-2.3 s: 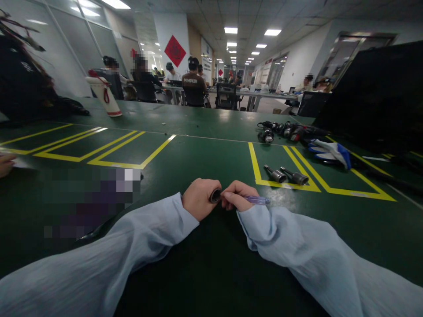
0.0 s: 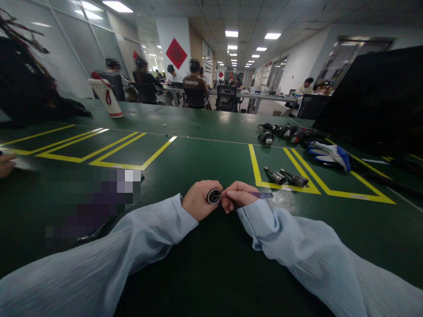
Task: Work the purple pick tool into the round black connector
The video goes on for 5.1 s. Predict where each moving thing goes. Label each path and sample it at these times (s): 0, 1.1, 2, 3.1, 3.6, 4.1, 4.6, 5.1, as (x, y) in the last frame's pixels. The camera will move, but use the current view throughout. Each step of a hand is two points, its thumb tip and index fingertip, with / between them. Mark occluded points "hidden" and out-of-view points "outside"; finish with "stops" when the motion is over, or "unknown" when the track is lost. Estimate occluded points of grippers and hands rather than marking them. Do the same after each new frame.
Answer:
purple pick tool: (247, 195) (248, 198) (244, 198) (240, 207) stops
right hand: (227, 193)/(227, 197) (227, 193)/(227, 197) (223, 192)/(222, 195) (220, 196)/(218, 199) (220, 199)/(217, 201) stops

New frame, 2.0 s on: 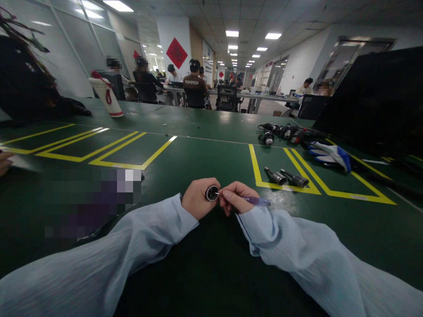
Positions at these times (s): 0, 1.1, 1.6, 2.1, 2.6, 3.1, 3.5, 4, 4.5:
purple pick tool: (244, 198) (241, 208) (239, 211) (239, 210) (240, 210) (239, 211) (239, 211) (238, 212) (241, 208)
right hand: (224, 192)/(223, 195) (221, 196)/(218, 199) (220, 200)/(217, 201) (221, 199)/(217, 202) (220, 198)/(217, 202) (220, 200)/(217, 202) (221, 199)/(217, 201) (219, 202)/(216, 205) (222, 197)/(219, 201)

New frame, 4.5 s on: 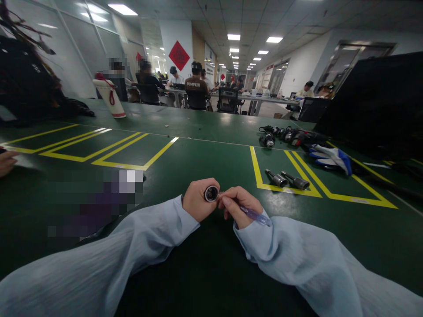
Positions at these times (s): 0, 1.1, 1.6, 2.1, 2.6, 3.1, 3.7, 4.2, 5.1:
round black connector: (211, 194) (214, 199) (214, 198) (212, 196) (216, 201) (216, 202) (215, 200) (214, 197) (219, 208)
purple pick tool: (243, 210) (247, 199) (247, 204) (246, 199) (246, 211) (247, 204) stops
left hand: (219, 197)/(217, 199) (219, 201)/(221, 203) (220, 200)/(220, 202) (220, 201)/(220, 202) (222, 202)/(221, 204) (221, 202)/(220, 205) (221, 199)/(220, 202) (219, 198)/(218, 202) (225, 213)/(222, 215)

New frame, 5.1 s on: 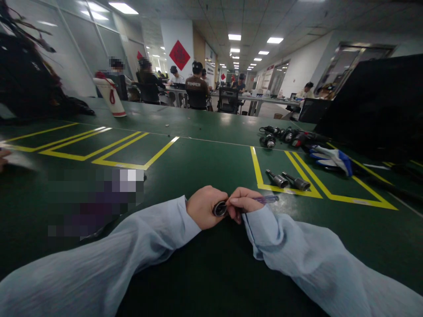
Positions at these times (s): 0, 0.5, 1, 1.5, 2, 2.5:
round black connector: (220, 208) (219, 204) (218, 202) (221, 207) (217, 232) (195, 272)
purple pick tool: (251, 202) (251, 204) (249, 201) (253, 190) (252, 197) (235, 221)
left hand: (227, 212)/(223, 214) (224, 207)/(222, 211) (223, 207)/(223, 208) (234, 216)/(224, 210) (231, 235)/(224, 236) outside/(229, 308)
right hand: (230, 200)/(230, 205) (229, 199)/(228, 204) (231, 199)/(230, 203) (246, 187)/(247, 195) (245, 190)/(248, 200) (216, 220)/(210, 217)

